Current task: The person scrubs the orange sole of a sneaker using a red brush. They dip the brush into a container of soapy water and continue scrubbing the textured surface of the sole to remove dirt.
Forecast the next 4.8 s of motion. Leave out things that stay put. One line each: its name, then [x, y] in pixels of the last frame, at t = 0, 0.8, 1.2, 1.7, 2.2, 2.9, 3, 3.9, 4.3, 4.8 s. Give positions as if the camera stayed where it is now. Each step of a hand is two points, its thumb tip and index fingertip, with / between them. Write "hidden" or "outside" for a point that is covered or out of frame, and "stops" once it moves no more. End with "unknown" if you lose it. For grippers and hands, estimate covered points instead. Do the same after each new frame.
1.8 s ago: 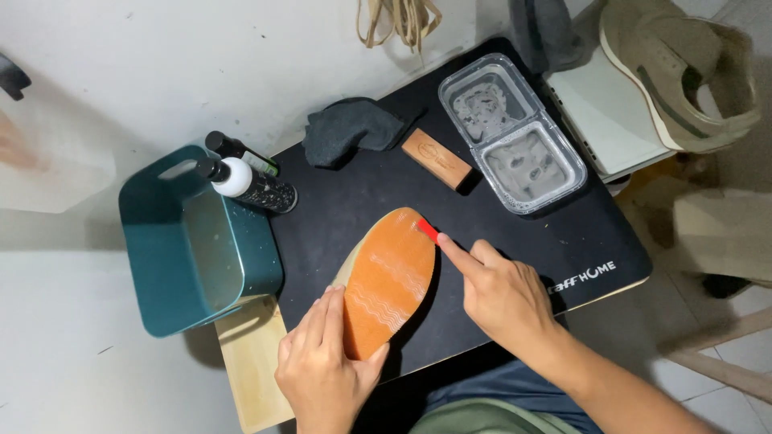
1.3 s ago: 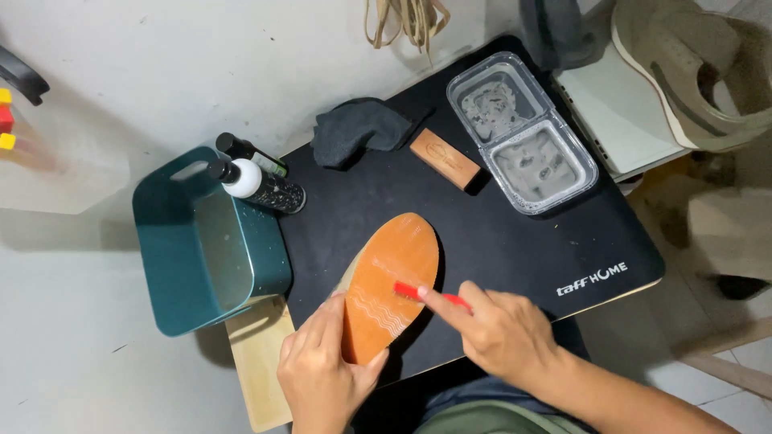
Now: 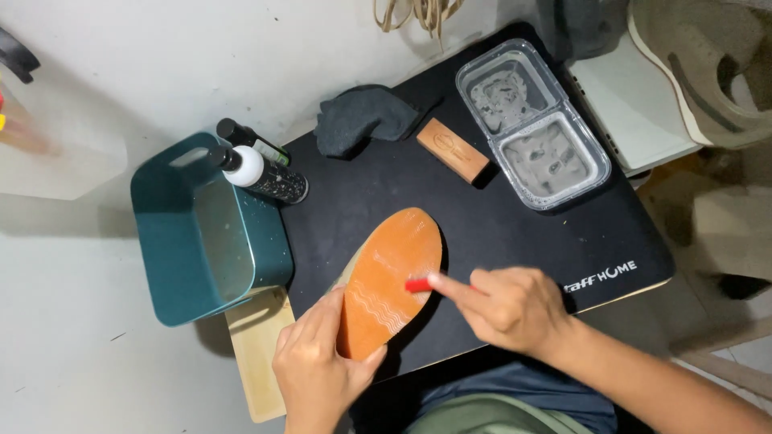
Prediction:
beige sneaker with orange sole: [381, 292] [378, 305] [379, 305] [378, 304] [375, 305] [377, 304] [377, 305] [369, 298] [359, 298] [357, 306]
red wire brush: [429, 283] [448, 294] [454, 286] [495, 250] [434, 322] [452, 307] [485, 248] [412, 291] [410, 284] [444, 246]
left hand: [380, 342]/[341, 291] [384, 355]/[345, 302] [386, 354]/[345, 304] [385, 352]/[345, 300] [388, 354]/[342, 305] [385, 351]/[345, 305] [385, 350]/[344, 305] [374, 348]/[341, 304] [373, 350]/[303, 289] [373, 344]/[286, 295]
right hand: [462, 288]/[433, 277] [416, 290]/[442, 307] [423, 282]/[448, 299] [465, 233]/[489, 265] [401, 325]/[429, 337] [415, 308]/[446, 322] [452, 238]/[477, 264] [373, 292]/[406, 309] [368, 284]/[399, 302] [407, 244]/[440, 268]

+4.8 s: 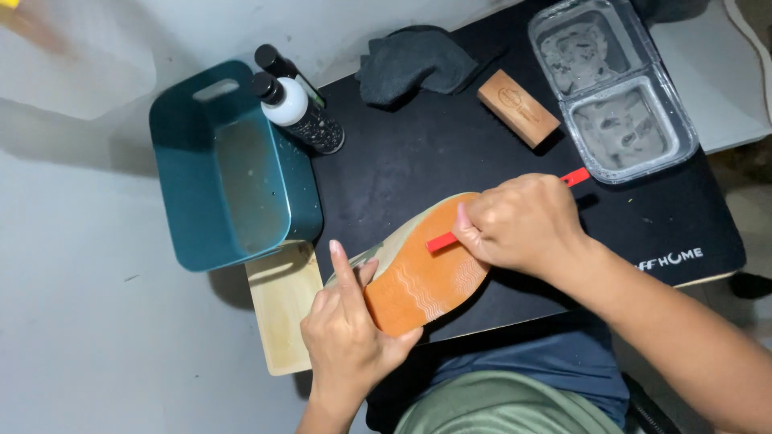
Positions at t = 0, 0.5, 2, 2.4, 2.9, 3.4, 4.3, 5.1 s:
beige sneaker with orange sole: [409, 268] [391, 262] [398, 265] [405, 264] [412, 262] stops
red wire brush: [508, 211] [448, 236] [509, 207] [525, 226] [491, 286] [557, 231] [489, 264] [532, 199]
right hand: [466, 206]/[500, 235] [399, 238]/[437, 258] [472, 194]/[494, 228] [486, 211]/[514, 249] [452, 279]/[484, 307] [524, 211]/[545, 248] [447, 255]/[473, 283] [495, 181]/[521, 218]

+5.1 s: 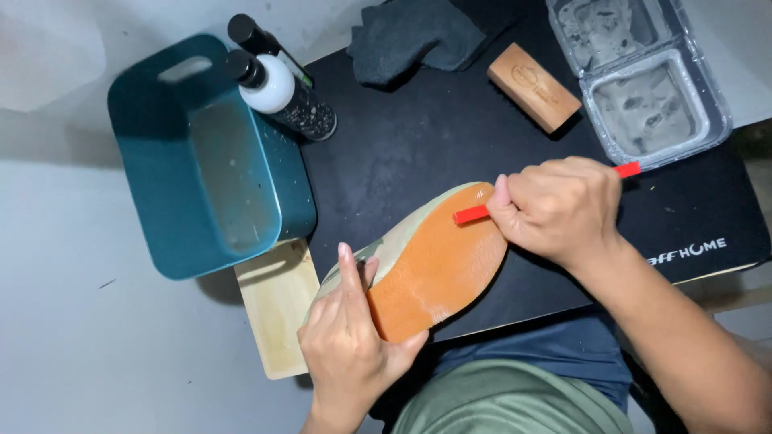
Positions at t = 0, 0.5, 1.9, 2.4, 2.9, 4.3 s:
beige sneaker with orange sole: [419, 265] [415, 266] [423, 268] [434, 261] [441, 318] [424, 331]
red wire brush: [548, 193] [489, 244] [578, 187] [595, 242] [603, 248] [594, 248]
left hand: [429, 316]/[343, 250] [431, 317]/[345, 255] [432, 318]/[345, 256] [443, 319]/[388, 267] [450, 367]/[387, 320] [413, 402]/[349, 326]
right hand: [506, 173]/[535, 214] [445, 233]/[470, 269] [535, 161]/[560, 208] [573, 217]/[602, 262] [583, 224]/[609, 265] [577, 221]/[598, 262]

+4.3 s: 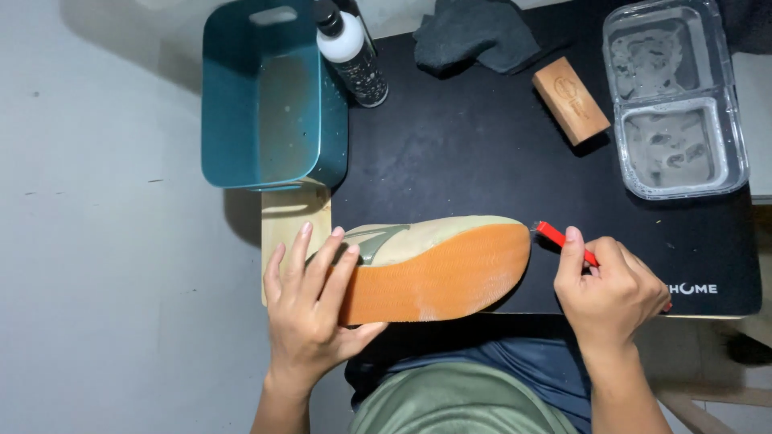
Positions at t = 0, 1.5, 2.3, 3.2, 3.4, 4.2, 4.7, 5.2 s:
beige sneaker with orange sole: [416, 271] [389, 236] [391, 226] [416, 230] [419, 231] [426, 229] stops
red wire brush: [589, 257] [480, 269] [430, 306] [396, 258] [416, 300] [419, 309] [384, 258] [383, 254]
left hand: [391, 324]/[354, 251] [377, 296]/[318, 253] [352, 281]/[339, 250] [383, 283]/[354, 257] [394, 284]/[351, 257] [400, 289]/[352, 256] [384, 274]/[358, 256] [386, 272]/[357, 255]
right hand: [579, 228]/[589, 271] [489, 300]/[482, 267] [457, 346]/[431, 304] [430, 313]/[396, 270] [456, 368]/[422, 310] [465, 371]/[429, 315] [415, 315]/[389, 272] [415, 312]/[389, 266]

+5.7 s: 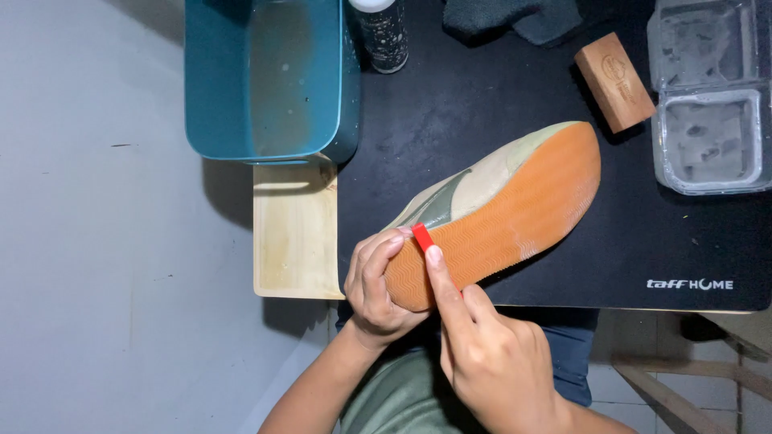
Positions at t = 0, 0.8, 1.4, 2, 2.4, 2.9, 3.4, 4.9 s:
red wire brush: [425, 240] [443, 300] [448, 293] [455, 274] [471, 287] [474, 286] [477, 283] [497, 267]
left hand: [434, 263]/[399, 243] [448, 283]/[387, 233] [452, 279]/[378, 228] [450, 272]/[385, 232] [452, 274]/[383, 228] [453, 275]/[386, 234] [452, 270]/[385, 232] [451, 264]/[392, 230]
right hand: [453, 311]/[434, 255] [504, 375]/[459, 304] [492, 356]/[463, 303] [497, 346]/[462, 284] [520, 354]/[488, 295] [518, 353]/[489, 295] [516, 350]/[492, 290] [538, 337]/[511, 275]

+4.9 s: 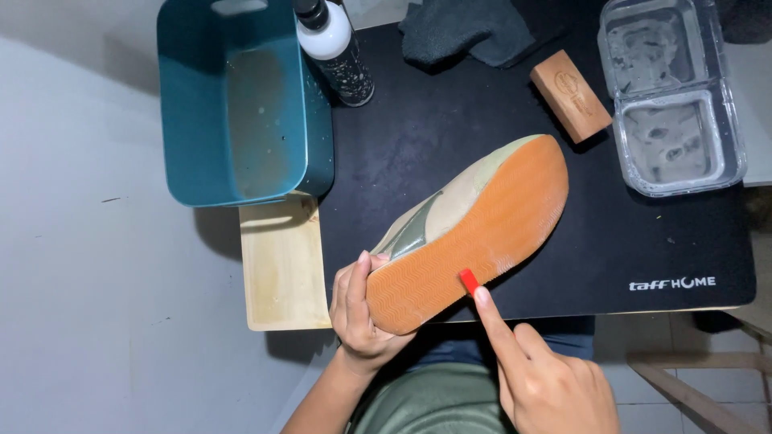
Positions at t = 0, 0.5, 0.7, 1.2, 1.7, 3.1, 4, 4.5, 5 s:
beige sneaker with orange sole: [466, 233] [469, 232] [471, 233] [472, 221] [471, 214] [468, 210] [461, 210] [447, 217] [434, 233]
red wire brush: [470, 283] [478, 285] [459, 234] [546, 254] [545, 244] [544, 249] [541, 250] [510, 267] [442, 294]
left hand: [424, 285]/[361, 259] [430, 292]/[367, 262] [430, 296]/[369, 263] [429, 271]/[371, 253] [462, 302]/[378, 244] [426, 295]/[366, 252] [428, 286]/[380, 242] [418, 285]/[376, 246] [406, 294]/[367, 257]
right hand: [518, 349]/[483, 291] [531, 352]/[492, 292] [500, 301]/[467, 238] [559, 261]/[535, 222] [557, 253]/[539, 215] [554, 260]/[536, 218] [550, 261]/[532, 218] [520, 276]/[506, 233] [476, 337]/[449, 305]

